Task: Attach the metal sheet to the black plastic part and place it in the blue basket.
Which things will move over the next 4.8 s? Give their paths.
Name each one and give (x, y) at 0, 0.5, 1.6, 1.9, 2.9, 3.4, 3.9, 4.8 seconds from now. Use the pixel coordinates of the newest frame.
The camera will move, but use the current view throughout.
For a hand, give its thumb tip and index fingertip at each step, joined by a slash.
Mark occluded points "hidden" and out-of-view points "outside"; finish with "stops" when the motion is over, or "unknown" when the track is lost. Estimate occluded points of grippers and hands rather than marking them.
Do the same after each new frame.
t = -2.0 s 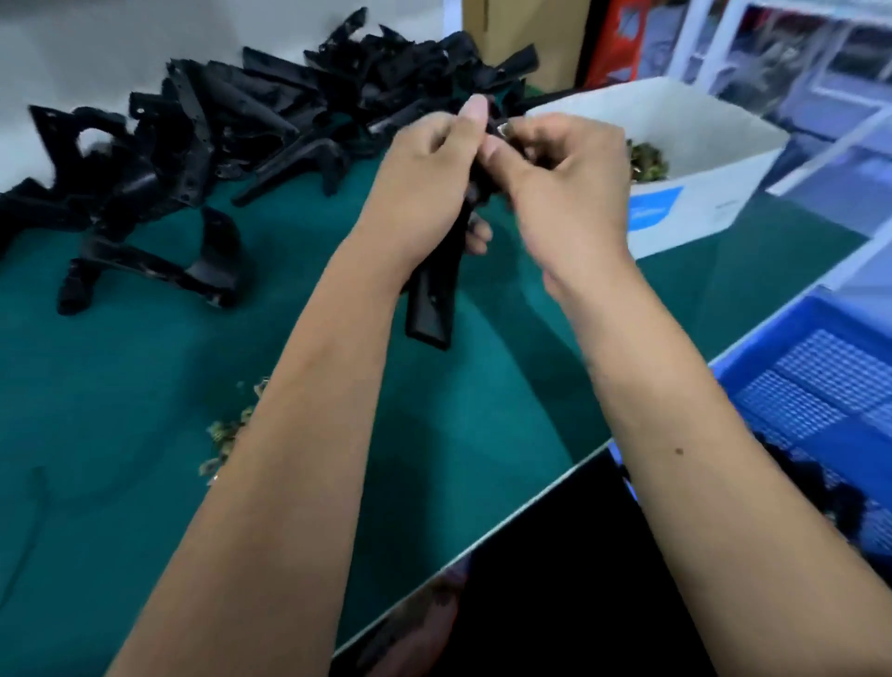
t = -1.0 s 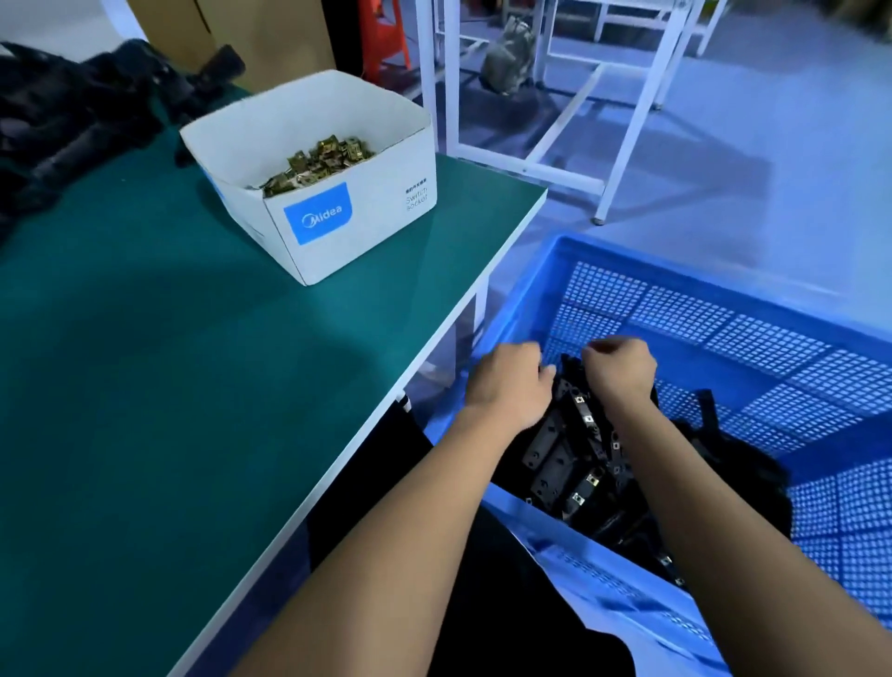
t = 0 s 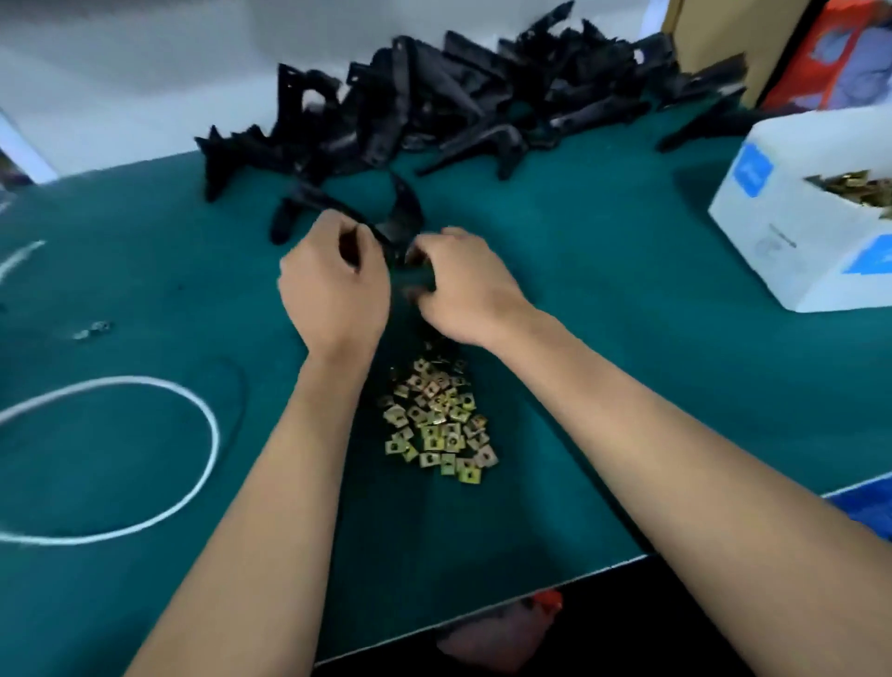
black plastic bracket: (401, 223) (405, 209) (300, 262) (280, 268) (308, 259) (313, 261) (311, 262) (288, 261)
brass metal clip: hidden hidden (373, 340) (373, 341) (390, 263) (389, 263) (385, 266) (351, 262)
left hand: (356, 230)/(362, 244) (344, 234)/(351, 253) (363, 267)/(324, 236) (339, 250)/(304, 239) (364, 260)/(334, 236) (363, 258)/(338, 236) (366, 260)/(337, 239) (341, 255)/(308, 243)
right hand: (417, 292)/(416, 266) (378, 214)/(404, 201) (383, 334)/(389, 324) (364, 352)/(373, 336) (396, 253)/(389, 259) (398, 267)/(392, 258) (393, 271)/(387, 265) (383, 264)/(382, 245)

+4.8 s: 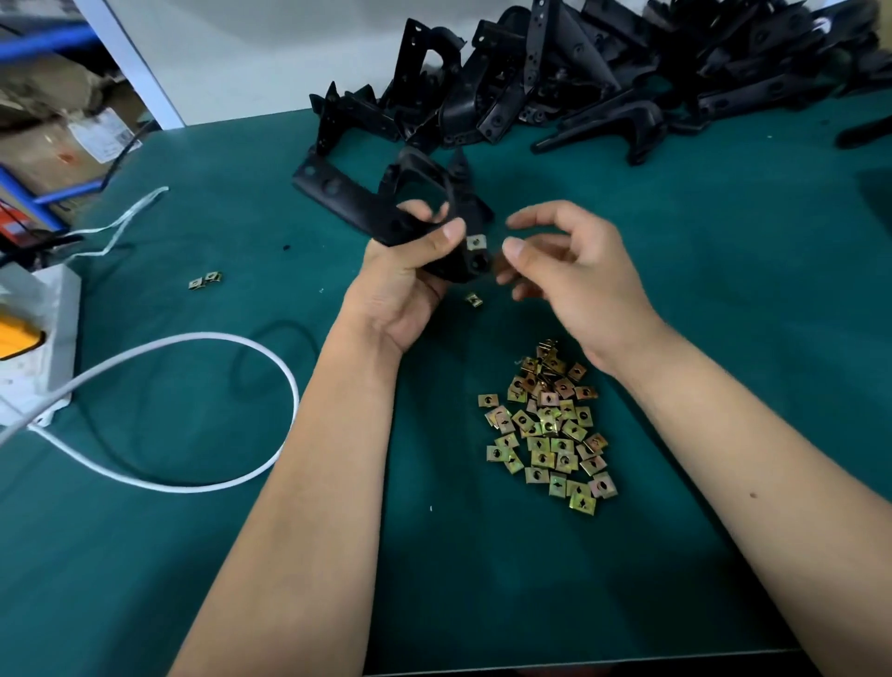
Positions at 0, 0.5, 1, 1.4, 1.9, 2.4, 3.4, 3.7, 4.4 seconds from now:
black plastic bracket: (415, 235) (387, 235) (439, 256) (451, 262) (465, 269) (457, 253) (561, 233) outside outside
brass metal clip: (477, 243) (450, 236) (484, 288) (492, 286) (506, 297) (505, 261) hidden hidden hidden
brass metal clip: (474, 300) (494, 273) (518, 242) (515, 244) (517, 250) (500, 215) (643, 202) hidden hidden
left hand: (465, 234)/(434, 217) (435, 229)/(405, 221) (480, 240)/(451, 251) (488, 238)/(462, 250) (508, 252)/(478, 262) (486, 232)/(466, 243) (575, 233)/(571, 214) outside outside
right hand: (508, 249)/(510, 228) (487, 294)/(481, 292) (529, 244)/(510, 236) (521, 248)/(534, 222) (519, 257)/(533, 227) (522, 241)/(517, 253) (598, 212)/(619, 212) outside outside

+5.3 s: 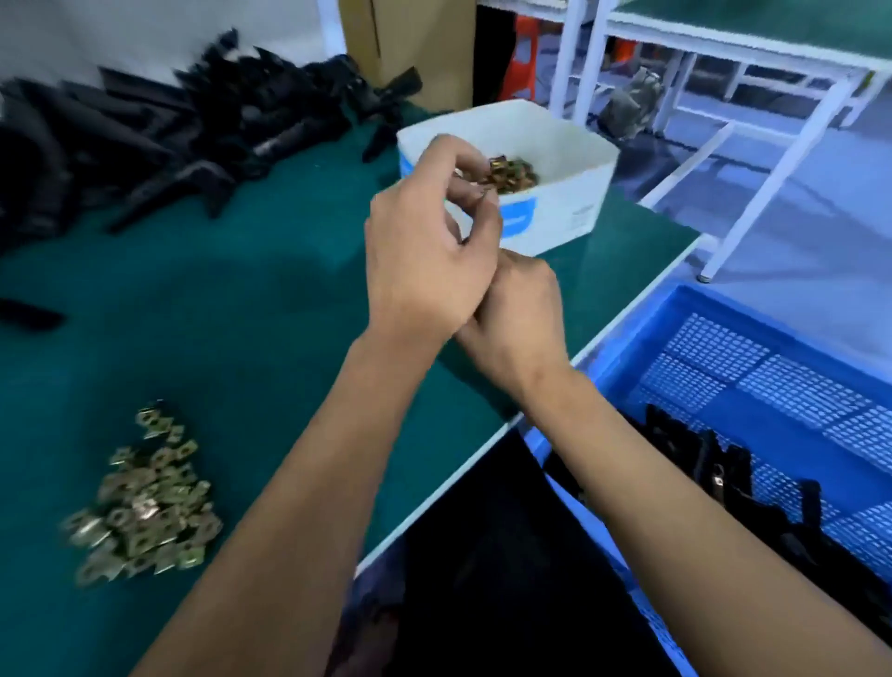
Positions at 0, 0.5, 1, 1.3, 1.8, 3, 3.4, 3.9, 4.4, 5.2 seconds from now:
black plastic bracket: (21, 314) (21, 314) outside outside outside (16, 429) stops
brass metal clip: hidden hidden hidden hidden (136, 423) (40, 342) (52, 358) (64, 355) (66, 363) (47, 369)
left hand: (482, 203)/(481, 177) outside outside outside outside outside/(11, 363) outside outside outside outside/(7, 371)
right hand: (460, 289)/(465, 280) (41, 399)/(0, 332) (23, 320)/(13, 312) outside (145, 427)/(123, 420) (61, 343)/(36, 341) (74, 356)/(42, 353) (66, 337)/(65, 365) (70, 346)/(68, 374) (44, 372)/(71, 388)

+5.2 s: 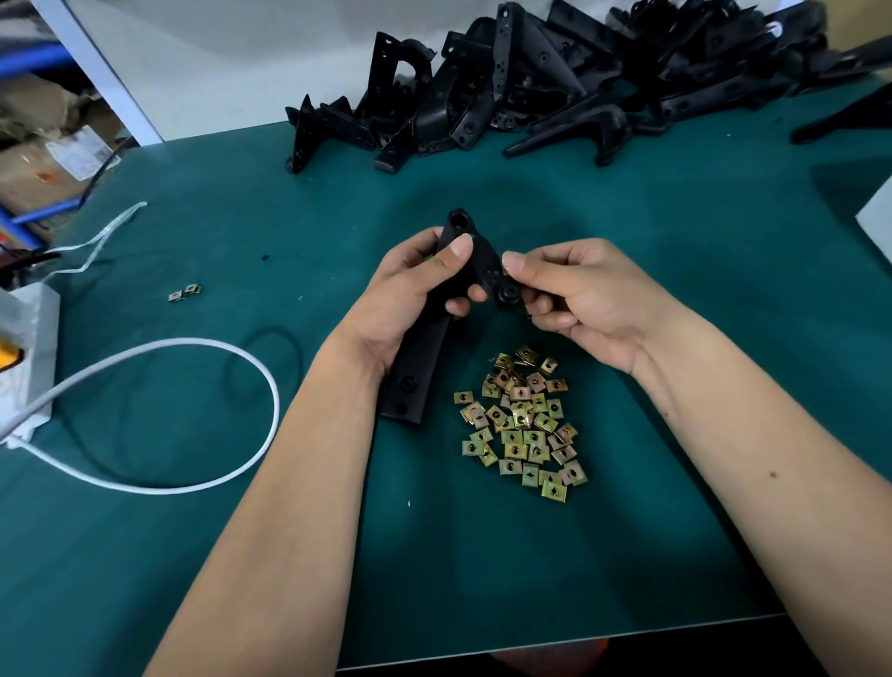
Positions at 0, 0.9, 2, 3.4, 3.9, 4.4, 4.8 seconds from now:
black plastic bracket: (438, 300) (439, 301) (419, 291) (448, 317) (449, 319) (443, 287) (446, 291)
brass metal clip: (505, 265) (501, 268) (465, 249) (511, 311) (515, 315) (497, 252) (500, 260)
brass metal clip: (508, 305) (508, 305) (510, 288) hidden (497, 269) (467, 216) (472, 224)
left hand: (469, 244)/(473, 254) (472, 244)/(468, 254) (436, 228)/(432, 245) (492, 275)/(493, 271) (497, 279)/(498, 276) (453, 226)/(462, 228) (462, 240)/(460, 215)
right hand: (503, 267)/(510, 288) (517, 241)/(506, 274) (511, 273)/(514, 284) (505, 263)/(501, 271) (500, 263)/(509, 281) (478, 274)/(491, 286) (483, 270)/(497, 274)

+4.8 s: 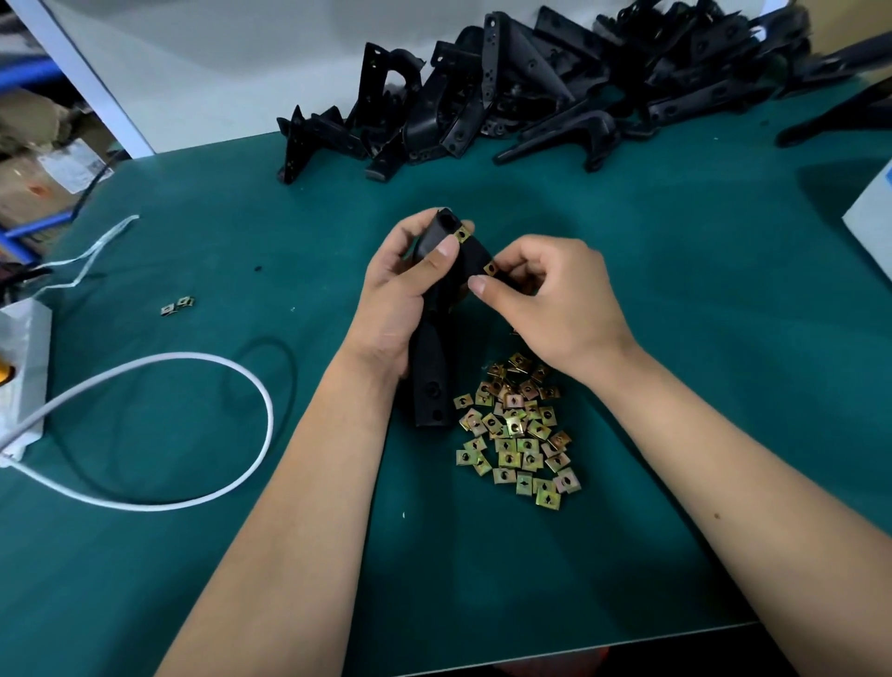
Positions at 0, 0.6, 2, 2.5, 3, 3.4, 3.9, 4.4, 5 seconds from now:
black plastic bracket: (438, 300) (523, 282) hidden hidden hidden hidden hidden hidden hidden
black plastic bracket: hidden hidden hidden hidden hidden hidden hidden (585, 62) (378, 242)
bunch of black plastic brackets: (470, 98) (470, 98) (470, 98) (470, 98) (470, 98) (455, 87) (434, 127) (426, 154) (437, 158)
brass metal clip: (491, 268) (588, 260) hidden hidden hidden hidden hidden hidden hidden
brass metal clip: (461, 233) (574, 215) hidden hidden hidden hidden hidden hidden hidden
left hand: (452, 249)/(450, 224) (551, 226)/(553, 205) outside (591, 159)/(604, 163) (420, 118)/(363, 105) (433, 113)/(398, 105) (399, 154)/(379, 146) (400, 204)/(379, 184) (343, 185)/(357, 191)
right hand: (474, 278)/(488, 282) (552, 264)/(575, 261) outside (603, 217)/(606, 201) (535, 166)/(555, 47) (498, 128)/(504, 67) (472, 182)/(493, 110) (546, 60)/(565, 81) (479, 258)/(493, 270)

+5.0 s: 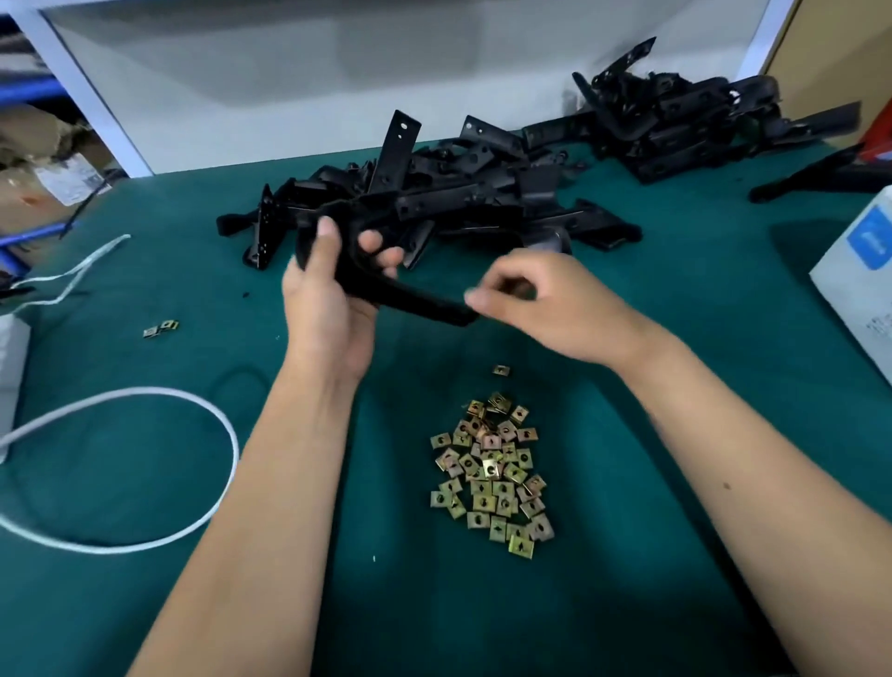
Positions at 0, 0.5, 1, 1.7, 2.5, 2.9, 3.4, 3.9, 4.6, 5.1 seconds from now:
black plastic bracket: (365, 279) (443, 307) (438, 298) (452, 297) (427, 293) (420, 293) (418, 294) (420, 295) (446, 295) (457, 299)
brass metal clip: (500, 370) (492, 333) (487, 307) (485, 309) (450, 296) (442, 292) (441, 291) (441, 290) (473, 307) (482, 314)
brass metal clip: hidden hidden (500, 404) (500, 404) (498, 403) (493, 364) (485, 372) (474, 343) (499, 287) (500, 274)
left hand: (334, 223)/(348, 229) (480, 320)/(451, 259) (489, 337)/(434, 246) (510, 352)/(449, 244) (483, 324)/(407, 237) (473, 317)/(398, 245) (468, 315)/(396, 248) (473, 314)/(398, 245) (498, 347)/(445, 239) (508, 352)/(459, 241)
right hand: (463, 300)/(476, 311) (498, 331)/(502, 336) (498, 305)/(484, 299) (492, 313)/(501, 287) (493, 402)/(490, 377) (492, 361)/(493, 353) (485, 372)/(481, 363) (497, 328)/(485, 323) (502, 295)/(508, 260) (502, 281)/(506, 260)

